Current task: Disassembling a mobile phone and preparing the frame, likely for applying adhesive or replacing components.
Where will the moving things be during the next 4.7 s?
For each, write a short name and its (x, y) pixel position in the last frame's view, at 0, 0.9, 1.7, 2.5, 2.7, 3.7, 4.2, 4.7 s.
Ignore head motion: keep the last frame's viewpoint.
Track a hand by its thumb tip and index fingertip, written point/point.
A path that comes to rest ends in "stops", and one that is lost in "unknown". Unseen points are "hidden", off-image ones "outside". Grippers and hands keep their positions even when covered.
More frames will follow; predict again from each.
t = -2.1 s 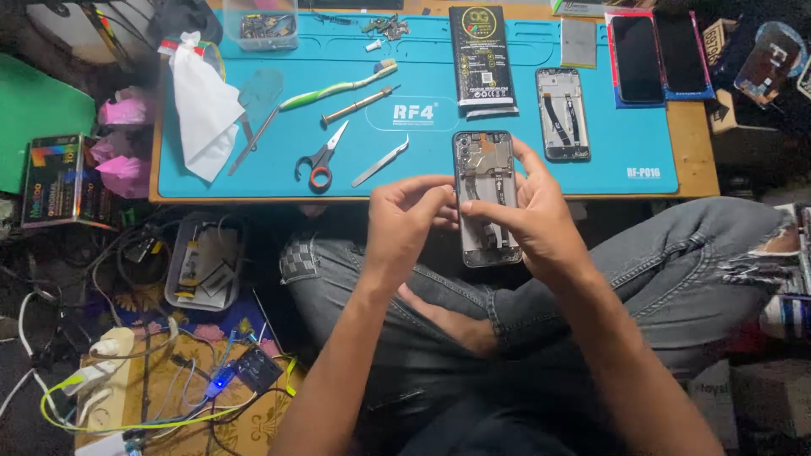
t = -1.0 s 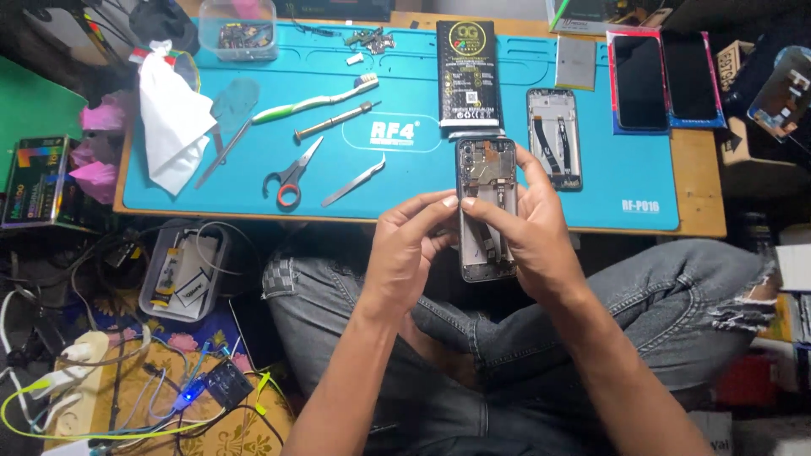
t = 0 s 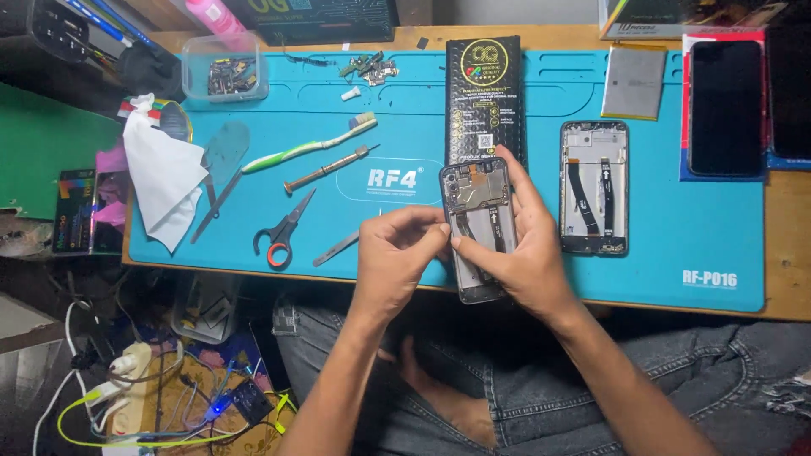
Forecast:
left hand: (447, 228)/(454, 216) (443, 221)/(446, 218) (439, 211)/(441, 210) (439, 212)/(444, 209) (440, 211)/(443, 210) (440, 212)/(444, 204) (438, 203)/(444, 207) (445, 200)/(453, 203)

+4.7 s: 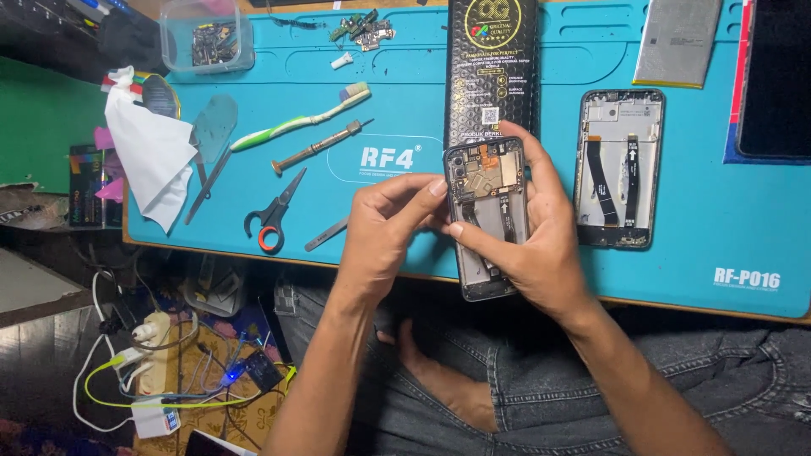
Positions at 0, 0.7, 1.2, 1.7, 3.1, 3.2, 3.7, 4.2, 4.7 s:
opened phone with exposed motherboard: (488, 218) (496, 214) (495, 214) (498, 213) (498, 214) (490, 221) (477, 247) (484, 247) (483, 251)
left hand: (444, 186)/(455, 188) (453, 206)/(459, 176) (455, 203)/(462, 177) (458, 204)/(465, 176) (440, 206)/(462, 192) (435, 209)/(458, 192) (445, 216)/(454, 206) (447, 224)/(462, 203) (454, 221)/(465, 210)
right hand: (447, 225)/(498, 124) (466, 217)/(515, 116) (466, 218)/(514, 118) (468, 215)/(516, 118) (463, 223)/(525, 119) (442, 240)/(509, 124) (420, 255)/(495, 157) (430, 259)/(527, 164) (431, 260)/(524, 169)

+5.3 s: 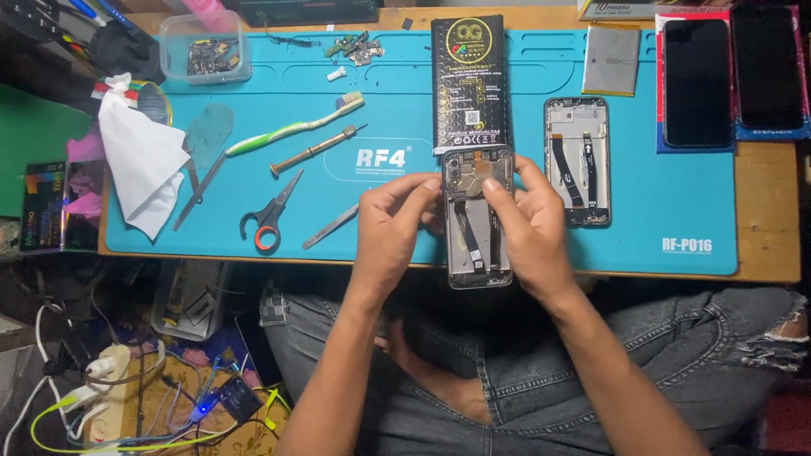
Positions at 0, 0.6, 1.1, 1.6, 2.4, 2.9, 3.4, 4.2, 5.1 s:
opened phone with exposed motherboard: (479, 218) (476, 219) (478, 220) (480, 221) (478, 218) (529, 222) (521, 224) (478, 210) (490, 218)
left hand: (440, 182)/(456, 173) (454, 192)/(456, 186) (438, 187)/(453, 180) (445, 192)/(454, 184) (445, 191)/(454, 183) (426, 177)/(443, 172) (419, 181)/(435, 172) (434, 185)/(442, 164) (458, 212)/(454, 174)
right hand: (487, 182)/(481, 152) (466, 183)/(469, 166) (476, 182)/(477, 162) (475, 184)/(474, 157) (476, 185)/(473, 156) (536, 164)/(471, 192) (485, 188)/(460, 187) (462, 200)/(486, 130) (488, 187)/(489, 129)

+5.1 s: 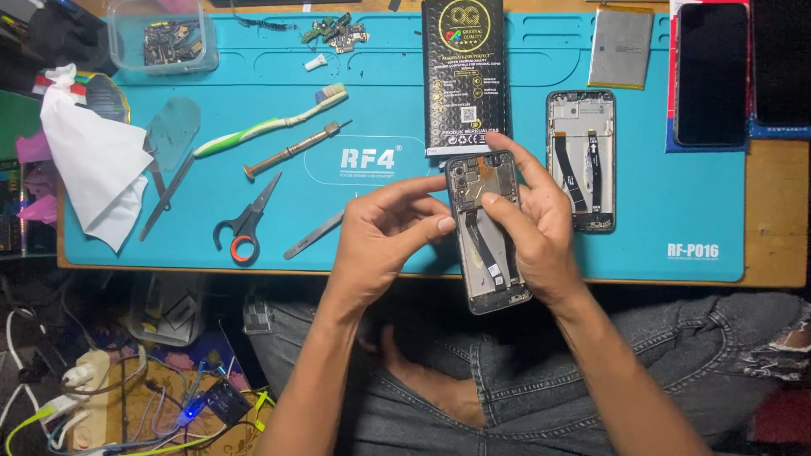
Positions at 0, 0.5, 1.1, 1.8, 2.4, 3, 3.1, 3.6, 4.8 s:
opened phone with exposed motherboard: (489, 232) (489, 234) (499, 228) (463, 261) (453, 258) (451, 259) (457, 260) (459, 265) (470, 246)
left hand: (454, 226)/(449, 182) (452, 217)/(450, 182) (430, 221)/(473, 213) (470, 300)/(424, 209) (462, 295)/(424, 207) (457, 297)/(422, 210) (464, 298)/(425, 211) (470, 304)/(429, 213) (431, 250)/(458, 225)
right hand: (487, 198)/(488, 132) (484, 200)/(488, 131) (515, 195)/(518, 148) (477, 264)/(473, 171) (459, 251)/(463, 170) (460, 252)/(461, 171) (466, 238)/(465, 174) (474, 228)/(464, 181) (510, 217)/(495, 188)

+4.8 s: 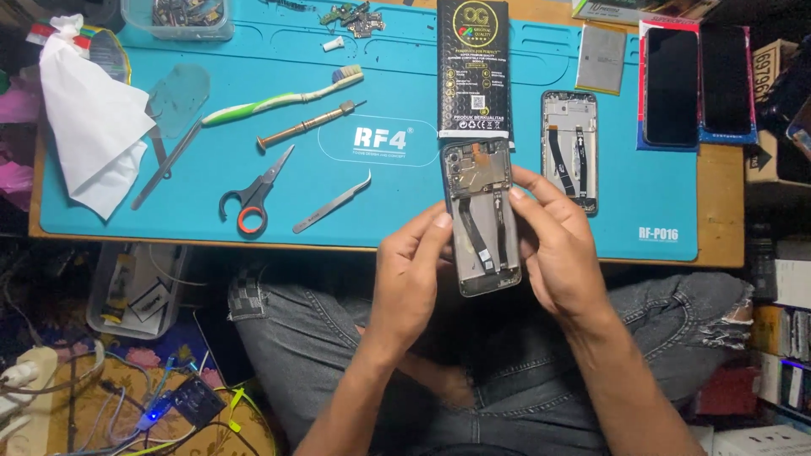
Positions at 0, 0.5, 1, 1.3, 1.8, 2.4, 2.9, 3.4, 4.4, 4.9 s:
opened phone with exposed motherboard: (482, 217) (480, 214) (484, 215) (487, 215) (496, 228) (510, 236) (545, 241) (662, 204) (528, 193) (471, 221)
left hand: (453, 214)/(474, 194) (444, 180)/(462, 184) (484, 177)/(471, 182) (469, 171)/(471, 182) (479, 174)/(481, 181) (485, 248)/(482, 230) (525, 260)/(523, 243) (558, 220)/(552, 197) (492, 233)/(480, 204) (489, 236)/(474, 224)
right hand: (517, 191)/(501, 167) (513, 193)/(501, 171) (514, 200)/(500, 173) (518, 199)/(502, 176) (526, 213)/(511, 187) (538, 239)/(533, 192) (544, 256)/(555, 195) (623, 222)/(689, 168) (568, 204)/(554, 153) (507, 236)/(496, 189)

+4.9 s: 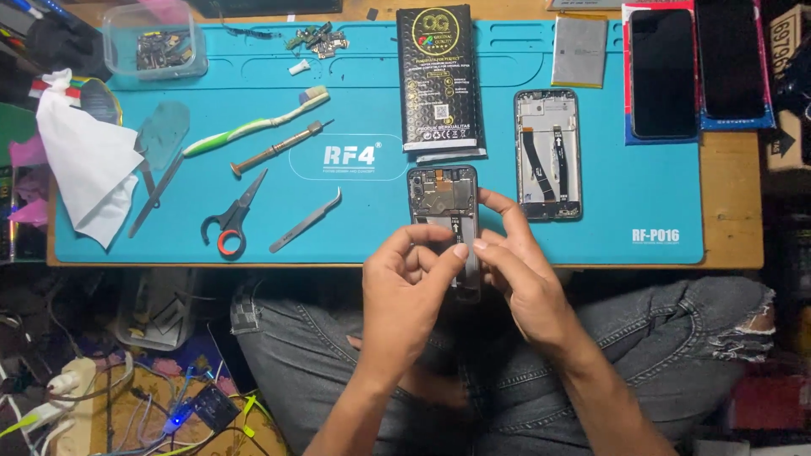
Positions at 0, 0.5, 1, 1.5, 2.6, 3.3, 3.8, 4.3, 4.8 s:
opened phone with exposed motherboard: (445, 232) (451, 234) (470, 232) (476, 229) (524, 228) (647, 200) (638, 174) (659, 193) (684, 210)
bare phone frame with flex cables: (549, 155) (549, 155) (549, 155) (549, 155) (549, 155) (549, 155) (549, 155) (540, 177) (537, 187)
left hand: (461, 247)/(449, 234) (474, 264)/(458, 249) (506, 305)/(499, 301) (503, 318)/(512, 324) (469, 290)/(465, 274) (525, 265)/(525, 250) (529, 209)/(520, 180) (531, 193)/(531, 214) (522, 212)/(519, 224)
right hand: (480, 246)/(474, 197) (499, 243)/(487, 201) (507, 238)/(493, 188) (515, 243)/(503, 187) (570, 235)/(557, 184) (691, 199)/(684, 159) (711, 168)/(660, 133) (745, 185)/(665, 145) (750, 208)/(690, 168)

